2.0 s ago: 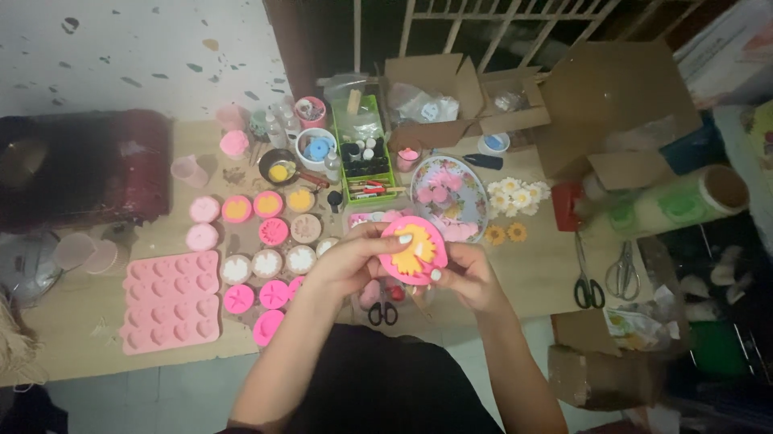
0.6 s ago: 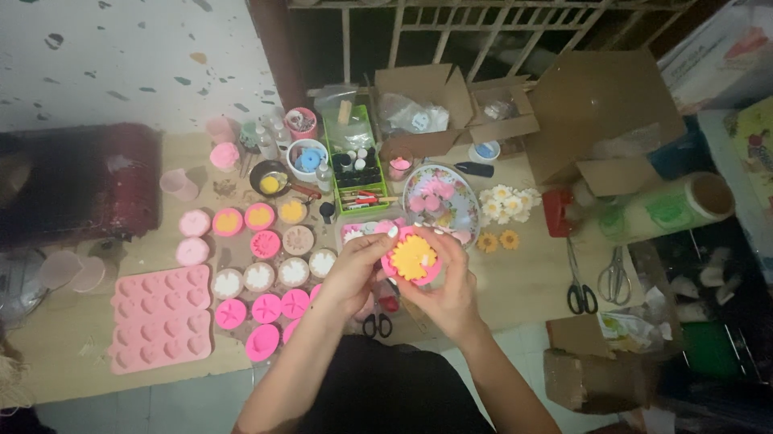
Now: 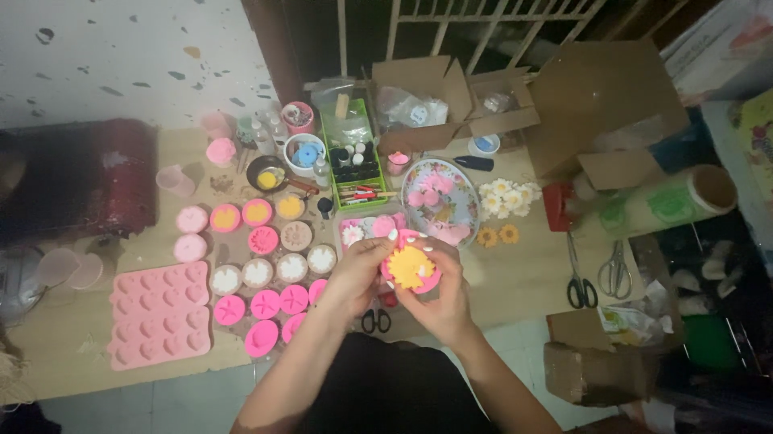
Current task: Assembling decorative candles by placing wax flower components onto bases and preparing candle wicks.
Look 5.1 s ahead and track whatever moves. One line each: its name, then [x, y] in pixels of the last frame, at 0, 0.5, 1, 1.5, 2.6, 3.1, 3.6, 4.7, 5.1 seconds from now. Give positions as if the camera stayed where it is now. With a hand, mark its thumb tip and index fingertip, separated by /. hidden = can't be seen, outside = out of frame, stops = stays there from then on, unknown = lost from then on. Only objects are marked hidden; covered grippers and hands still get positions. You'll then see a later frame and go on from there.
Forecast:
round pink silicone flower mold: [411, 263] [415, 268] [408, 255] [345, 262] [108, 343] [26, 391] outside outside [48, 274]
yellow wax flower: [411, 265] [418, 270] [507, 246] [514, 251] [480, 235] stops
left hand: [391, 239]/[403, 245] [400, 243]/[407, 250] [397, 251]/[396, 246] [334, 265]/[332, 266] [91, 352]/[99, 341] [7, 406]/[12, 404] outside outside [42, 286]/[56, 266]
right hand: [397, 283]/[430, 246] [400, 287]/[429, 253] [495, 254]/[482, 239] [511, 257]/[506, 253] [316, 269]/[317, 264] [182, 308]/[182, 307] [139, 347]/[142, 341] [63, 312]/[61, 304] [64, 291]/[52, 278]

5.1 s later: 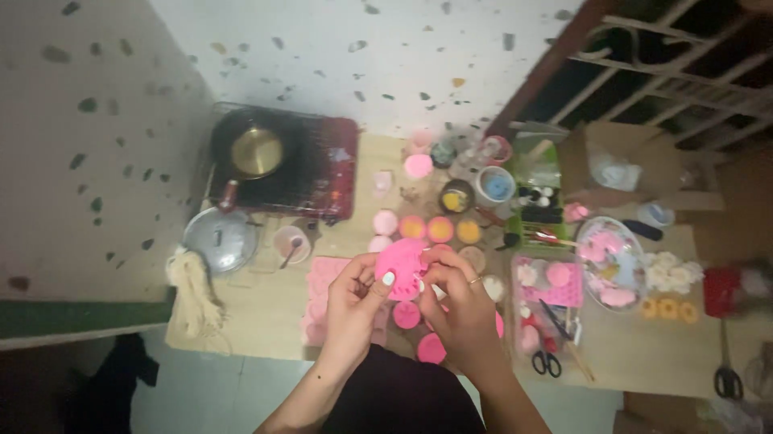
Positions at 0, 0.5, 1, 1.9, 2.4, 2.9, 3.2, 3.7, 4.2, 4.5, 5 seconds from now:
round pink silicone flower mold: [402, 268] [460, 271] [462, 269] [463, 292] [470, 290] [481, 283] [482, 278] [488, 275] [491, 278] stops
left hand: [390, 276]/[392, 258] [451, 283]/[450, 263] [454, 280]/[452, 263] [455, 299]/[455, 273] [460, 293]/[455, 267] [478, 304]/[464, 268] [477, 294]/[467, 267] [472, 279]/[470, 260] [480, 287]/[475, 257] [482, 290]/[478, 259] [482, 293]/[476, 261]
right hand: [421, 288]/[427, 277] [476, 291]/[485, 281] [484, 288]/[490, 279] [486, 310]/[492, 298] [492, 324]/[494, 309] [491, 296]/[495, 289] [498, 296]/[501, 289] [510, 299]/[508, 286] [506, 298]/[515, 288] [505, 300]/[515, 288] [515, 298]/[514, 291]

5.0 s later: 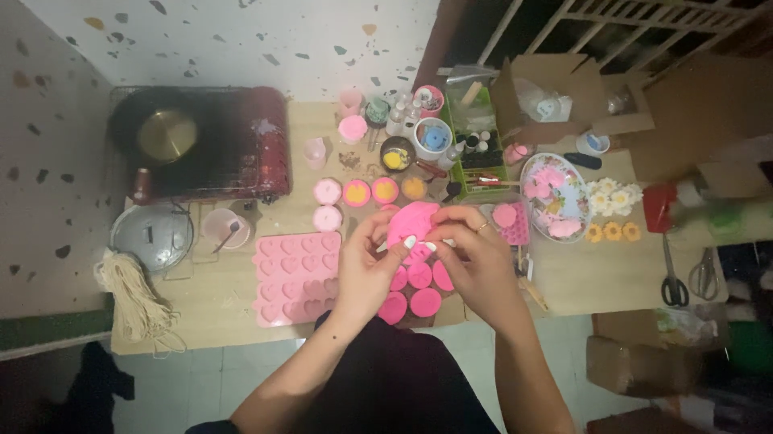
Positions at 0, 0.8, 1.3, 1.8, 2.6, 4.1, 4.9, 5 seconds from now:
round pink silicone flower mold: [413, 230] [380, 216] [379, 222] [422, 225] [447, 239] [446, 238] [442, 248] [442, 248]
long wooden skewer: hidden hidden hidden [509, 315] [547, 313] [552, 307] [509, 309] [509, 306]
left hand: [410, 245]/[400, 214] [375, 219]/[363, 193] [375, 223]/[363, 203] [415, 229]/[405, 201] [436, 247]/[430, 207] [423, 236]/[430, 231] [418, 244]/[426, 238] [418, 244]/[426, 239]
right hand: [433, 242]/[430, 235] [514, 260]/[513, 258] [453, 314]/[456, 310] [499, 320]/[500, 304] [479, 266]/[499, 271] [477, 261]/[489, 263] [466, 271]/[477, 277] [467, 271]/[478, 276]

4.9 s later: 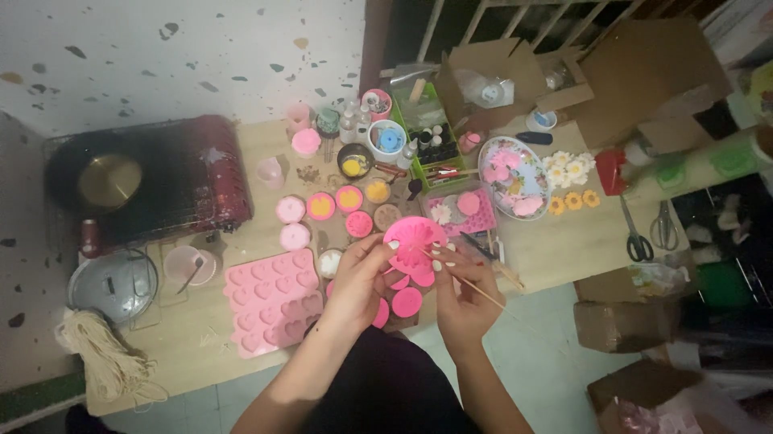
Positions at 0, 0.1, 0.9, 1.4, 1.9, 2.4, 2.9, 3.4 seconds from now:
round pink silicone flower mold: [414, 246] [414, 246] [412, 250] [407, 250] [421, 258] [358, 241] [340, 243] [345, 237]
long wooden skewer: [486, 295] [485, 292] [486, 295] [505, 260] [463, 250] [372, 227] [351, 229] [457, 285]
left hand: [390, 246]/[397, 239] [390, 246]/[397, 239] [391, 252]/[397, 243] [389, 250]/[395, 243] [414, 262]/[410, 250] [339, 300]/[346, 297] [318, 340]/[317, 338] [331, 221]/[326, 207]
right hand: [440, 265]/[451, 269] [441, 265]/[451, 268] [433, 267]/[441, 268] [474, 254]/[476, 251] [434, 269]/[435, 269] [372, 236]/[373, 234] [347, 231]/[348, 227] [449, 314]/[457, 302]

